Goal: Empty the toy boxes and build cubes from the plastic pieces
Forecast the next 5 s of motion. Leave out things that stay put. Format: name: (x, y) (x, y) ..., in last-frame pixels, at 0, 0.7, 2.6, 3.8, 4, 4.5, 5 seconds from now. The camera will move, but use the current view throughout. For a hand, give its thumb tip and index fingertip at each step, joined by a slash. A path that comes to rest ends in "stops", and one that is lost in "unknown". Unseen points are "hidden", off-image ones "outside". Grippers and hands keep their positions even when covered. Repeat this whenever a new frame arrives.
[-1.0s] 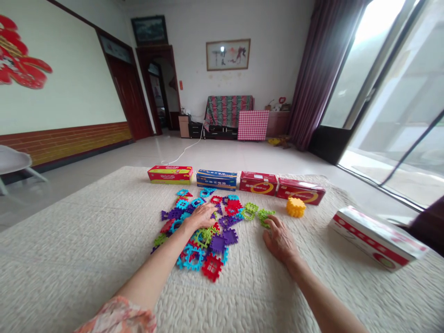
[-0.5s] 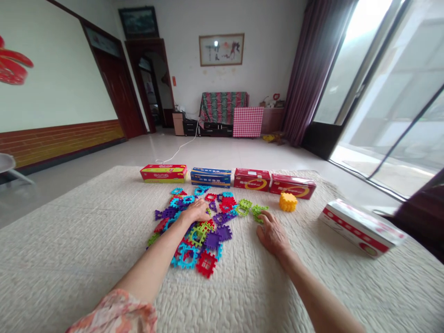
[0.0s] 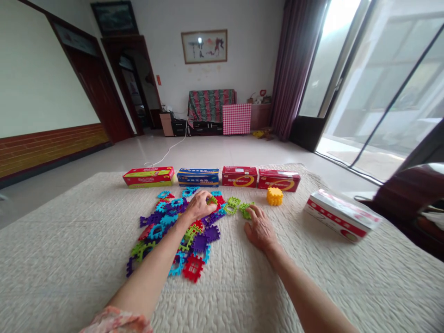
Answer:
green plastic piece: (212, 200) (238, 206) hidden hidden hidden hidden hidden
green plastic piece: hidden hidden (186, 236) (186, 236) (186, 236) (189, 231) (190, 228)
left hand: (213, 205)/(213, 200) (231, 211)/(239, 204) (168, 196)/(163, 192) (202, 210)/(206, 205) (191, 214)/(198, 212) (191, 228)/(197, 227) (189, 220)/(194, 218)
right hand: (249, 223)/(244, 210) (248, 224)/(244, 209) (194, 222)/(192, 217) (240, 210)/(242, 205) (235, 224)/(232, 215) (230, 232)/(225, 231) (228, 231)/(223, 228)

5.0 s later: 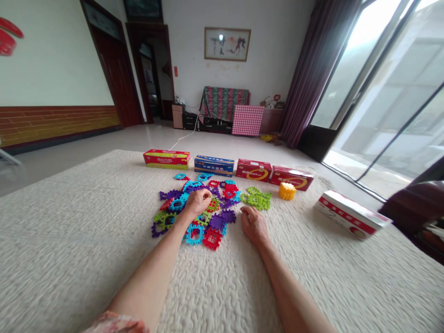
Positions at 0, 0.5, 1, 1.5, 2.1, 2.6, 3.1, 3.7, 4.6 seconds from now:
green plastic piece: (212, 203) (233, 208) (257, 200) hidden hidden hidden hidden hidden hidden
green plastic piece: (203, 218) (203, 218) (203, 218) (207, 211) (238, 209) hidden hidden hidden hidden
green plastic piece: hidden hidden hidden hidden hidden hidden (195, 209) (195, 209) (244, 198)
left hand: (208, 199)/(212, 198) (224, 204)/(225, 202) (201, 211)/(205, 211) (204, 206)/(207, 206) (213, 200)/(216, 200) (192, 194)/(194, 193) (196, 221)/(195, 201) (187, 200)/(187, 189) (189, 196)/(191, 189)
right hand: (244, 213)/(239, 211) (237, 214)/(234, 213) (257, 202)/(258, 199) (243, 208)/(240, 204) (236, 209)/(235, 208) (253, 207)/(252, 204) (246, 210)/(246, 207) (206, 210)/(204, 207) (238, 202)/(243, 195)

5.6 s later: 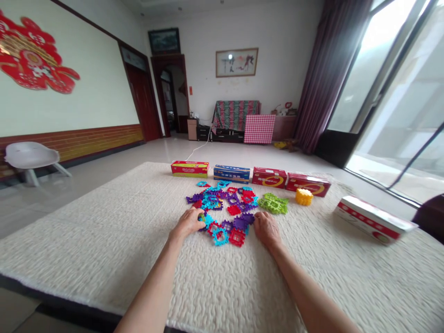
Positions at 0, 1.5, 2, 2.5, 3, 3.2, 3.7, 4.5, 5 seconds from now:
left hand: (202, 223)/(205, 215) (268, 201)/(267, 195) (277, 194)/(271, 191) (283, 200)/(279, 197) (301, 206)/(295, 208) (289, 194)/(286, 204) (287, 195)/(289, 199) (281, 191)/(282, 195) (281, 191)/(282, 196)
right hand: (257, 218)/(254, 217) (285, 209)/(284, 202) (280, 215)/(287, 203) (280, 216)/(288, 202) (309, 225)/(309, 216) (313, 221)/(314, 215) (313, 223)/(308, 214) (302, 211)/(297, 207) (309, 206)/(303, 206)

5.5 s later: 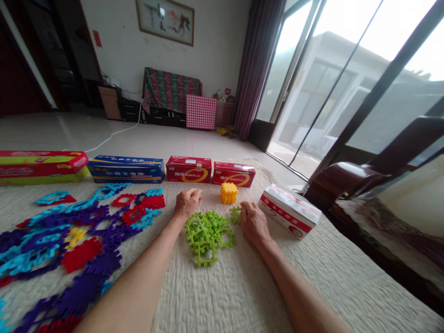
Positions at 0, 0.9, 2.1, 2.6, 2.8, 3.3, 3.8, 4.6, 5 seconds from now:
green square plastic piece: hidden hidden hidden hidden (206, 218) (221, 208) (241, 234) (242, 236) (243, 224)
left hand: (201, 191)/(202, 198) (198, 188)/(200, 192) (191, 185)/(191, 184) (192, 185)/(193, 185) (192, 185)/(193, 185) (193, 185)/(194, 186) (194, 187)/(194, 186) stops
right hand: (244, 207)/(239, 204) (224, 218)/(219, 212) (218, 219)/(215, 220) (215, 213)/(210, 212) (215, 215)/(208, 212) (231, 212)/(229, 210) (256, 247)/(245, 232) (251, 254)/(241, 240) (248, 236)/(240, 224)

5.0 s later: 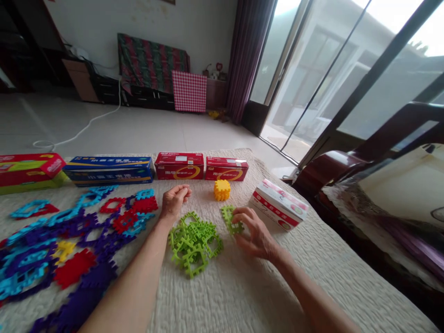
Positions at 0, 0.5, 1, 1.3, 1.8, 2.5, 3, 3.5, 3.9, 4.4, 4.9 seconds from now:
green square plastic piece: (235, 225) (229, 214) (229, 213) (228, 213) (225, 212) hidden hidden hidden hidden hidden hidden
green square plastic piece: hidden hidden hidden hidden (190, 232) (213, 219) (227, 210) stops
green square frame piece: (195, 264) (195, 264) (195, 264) (195, 264) (181, 260) (174, 273) stops
left hand: (189, 189)/(189, 187) (190, 189)/(190, 187) (189, 189)/(190, 187) (186, 187)/(186, 185) (173, 184)/(175, 182) (174, 184)/(176, 181) (176, 185)/(177, 182) (177, 184)/(178, 182) stops
right hand: (241, 235)/(233, 225) (233, 222)/(228, 214) (233, 221)/(227, 214) (232, 220)/(226, 213) (190, 237)/(179, 230) (210, 223)/(201, 214) (237, 213)/(227, 206) (239, 221)/(224, 205) (235, 221)/(222, 205) (236, 222)/(224, 206) (206, 231)/(201, 219)

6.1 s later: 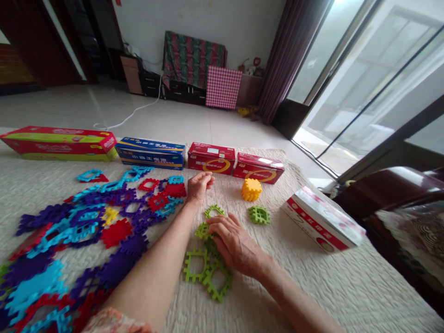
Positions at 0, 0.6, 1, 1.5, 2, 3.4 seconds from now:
green lattice plastic piece: hidden (263, 244) (263, 247) (263, 214) stops
right hand: (217, 237)/(208, 236) (269, 241)/(255, 234) (268, 258)/(252, 235) (270, 224)/(258, 205) (266, 224)/(255, 203) (238, 249)/(218, 240)

